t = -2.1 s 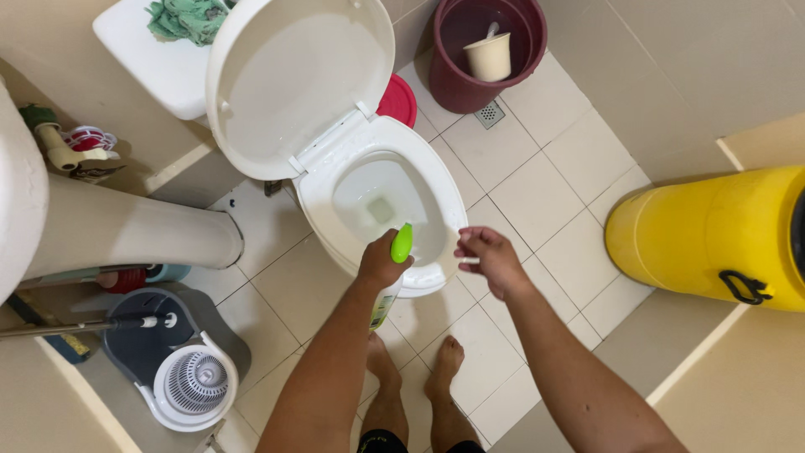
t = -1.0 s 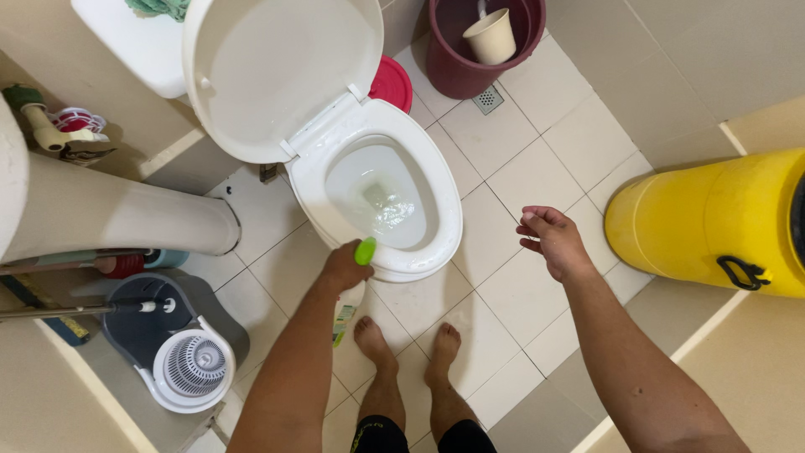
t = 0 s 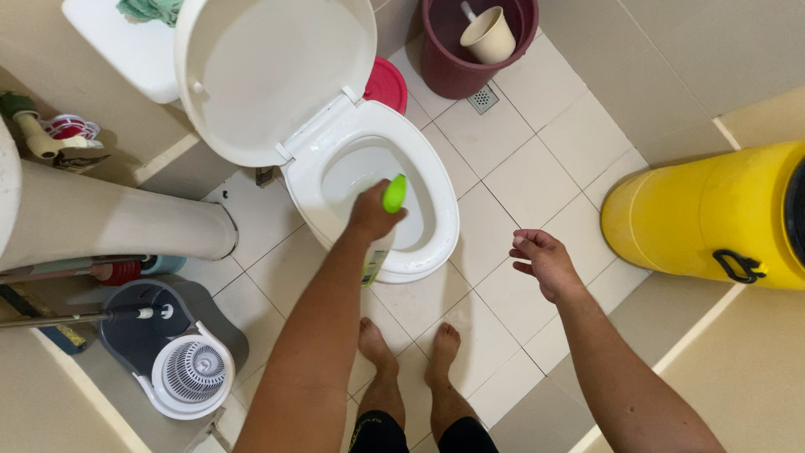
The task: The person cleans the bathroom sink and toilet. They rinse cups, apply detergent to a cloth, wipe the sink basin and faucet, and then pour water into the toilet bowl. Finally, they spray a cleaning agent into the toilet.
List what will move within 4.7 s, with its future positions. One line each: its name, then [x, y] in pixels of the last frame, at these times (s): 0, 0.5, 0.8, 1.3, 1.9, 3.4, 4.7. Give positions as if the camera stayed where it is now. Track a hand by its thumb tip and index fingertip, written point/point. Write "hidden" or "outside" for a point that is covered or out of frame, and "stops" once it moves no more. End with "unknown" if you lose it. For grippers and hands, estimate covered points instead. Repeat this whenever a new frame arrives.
spray bottle with green trigger head: [384, 226] [391, 276] [324, 203] [304, 181] [385, 236] [316, 209] [337, 239]
white toilet seat: [376, 189] [376, 189] [376, 189] [376, 189] [376, 189] [292, 49] [296, 51]
left hand: [405, 214]/[392, 186] [403, 281]/[404, 253] [338, 182]/[314, 154] [320, 153]/[290, 137] [397, 209]/[375, 190] [343, 190]/[297, 146] [342, 216]/[315, 202]
right hand: [518, 239]/[513, 236] [516, 242]/[512, 240] [511, 248]/[507, 246] [487, 249]/[482, 246] [470, 245]/[469, 243] outside outside

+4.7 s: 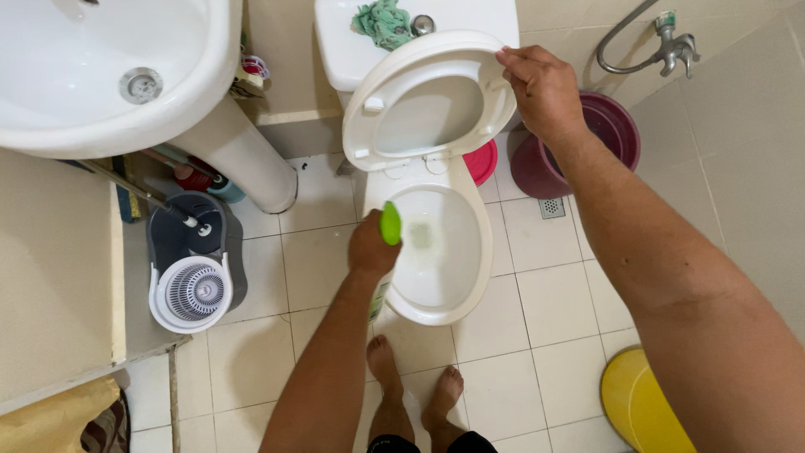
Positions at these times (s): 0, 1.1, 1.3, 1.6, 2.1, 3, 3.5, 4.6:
spray bottle with green trigger head: [385, 254] [395, 262] [377, 300] [411, 350] [488, 348] [402, 343] [405, 314] outside
white toilet seat: [431, 106] [436, 122] stops
left hand: [399, 238]/[384, 218] [407, 246]/[395, 229] [389, 280]/[378, 262] [420, 344]/[411, 325] [495, 348]/[489, 322] [412, 332]/[398, 312] [426, 308]/[411, 275] outside
right hand: [509, 69]/[496, 57] [570, 148]/[552, 125] [580, 235]/[563, 220] [591, 304]/[569, 292] [607, 344]/[581, 333] [575, 346]/[557, 339] [559, 355]/[550, 345] [644, 8]/[634, 1]

